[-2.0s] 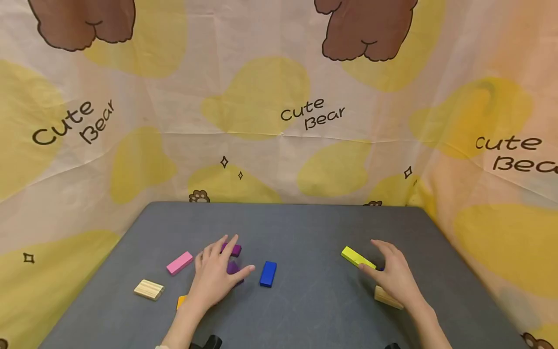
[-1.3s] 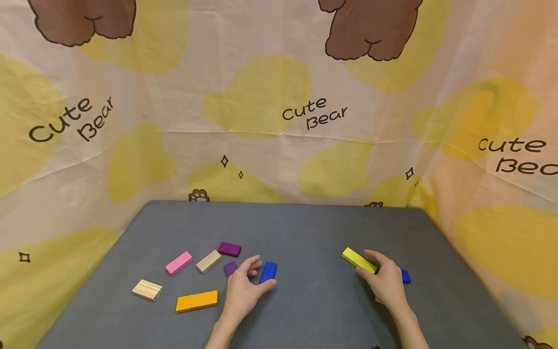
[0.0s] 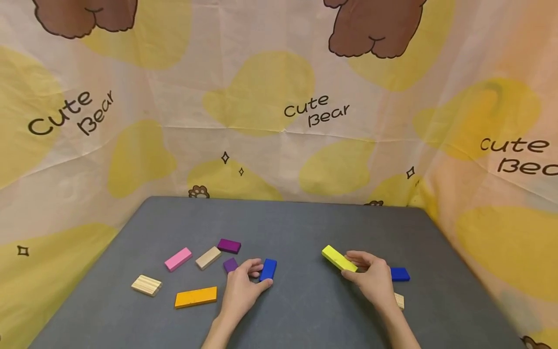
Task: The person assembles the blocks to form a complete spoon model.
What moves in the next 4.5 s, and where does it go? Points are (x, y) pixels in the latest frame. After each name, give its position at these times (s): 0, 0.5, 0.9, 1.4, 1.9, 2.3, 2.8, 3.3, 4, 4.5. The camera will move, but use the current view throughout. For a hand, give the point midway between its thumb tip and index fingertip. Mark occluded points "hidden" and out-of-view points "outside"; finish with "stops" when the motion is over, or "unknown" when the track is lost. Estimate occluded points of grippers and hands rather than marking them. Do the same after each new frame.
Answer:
long yellow block: (339, 259) (321, 273) (321, 277) (321, 277) (320, 278) (320, 278) (315, 285) (309, 291) stops
right hand: (342, 264) (320, 279) (327, 273) (320, 272) (319, 275) (317, 275) (312, 284) (305, 292) (313, 290) (311, 294)

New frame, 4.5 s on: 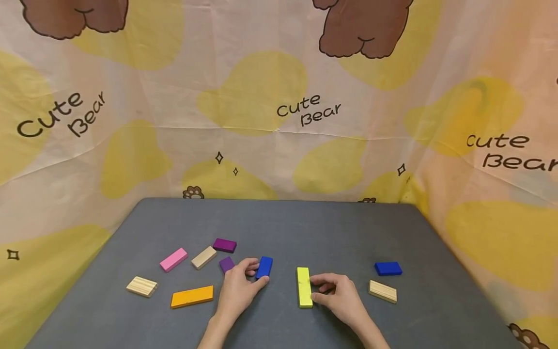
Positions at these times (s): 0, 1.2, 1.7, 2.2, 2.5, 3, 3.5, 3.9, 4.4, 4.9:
blue block: (264, 268) (265, 269) (269, 270) (296, 249) (300, 253) (301, 260) stops
left hand: (260, 270) (262, 272) (264, 270) (289, 248) (294, 249) (294, 256) stops

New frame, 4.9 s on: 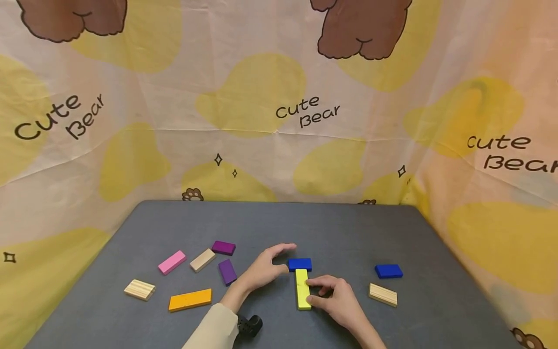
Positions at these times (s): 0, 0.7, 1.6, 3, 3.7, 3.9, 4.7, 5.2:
left hand: (290, 260) (298, 288) (299, 292) stops
right hand: (302, 293) (302, 293) (332, 278) (378, 294) stops

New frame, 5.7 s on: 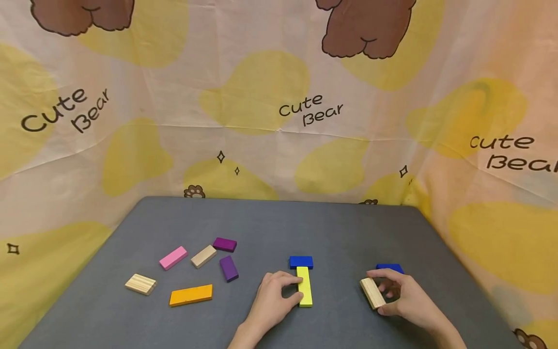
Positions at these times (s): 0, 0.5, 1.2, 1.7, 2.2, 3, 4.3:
natural wood block: (372, 294) (346, 296) (314, 323) (308, 321) stops
right hand: (370, 295) (342, 296) (310, 322) (307, 323) (306, 321) (356, 271) (387, 268)

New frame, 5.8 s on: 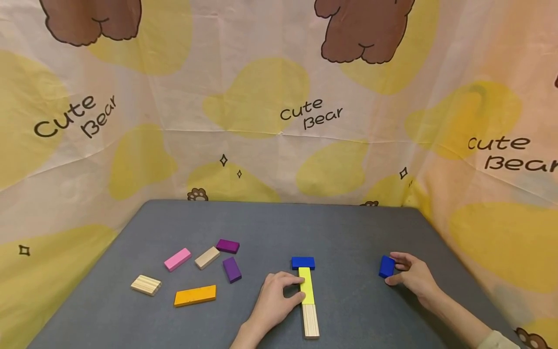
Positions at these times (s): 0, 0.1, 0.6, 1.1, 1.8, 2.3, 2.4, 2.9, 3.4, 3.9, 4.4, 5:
blue block: (387, 268) (387, 267) (375, 274) (351, 294) (327, 336) (324, 343) (324, 343) (319, 344) (314, 344) stops
right hand: (385, 269) (385, 268) (374, 275) (349, 296) (325, 335) (321, 345) (321, 346) (316, 342) stops

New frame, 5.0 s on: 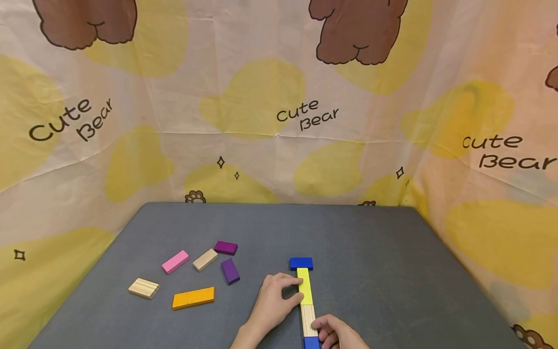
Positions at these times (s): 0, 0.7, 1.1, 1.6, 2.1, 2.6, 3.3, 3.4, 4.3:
left hand: (300, 289) (300, 290) (300, 289) (301, 290) (301, 288) (301, 289) (301, 290) (301, 290) (218, 283)
right hand: (311, 340) (312, 339) (313, 333) (313, 300) (308, 309) (305, 315) stops

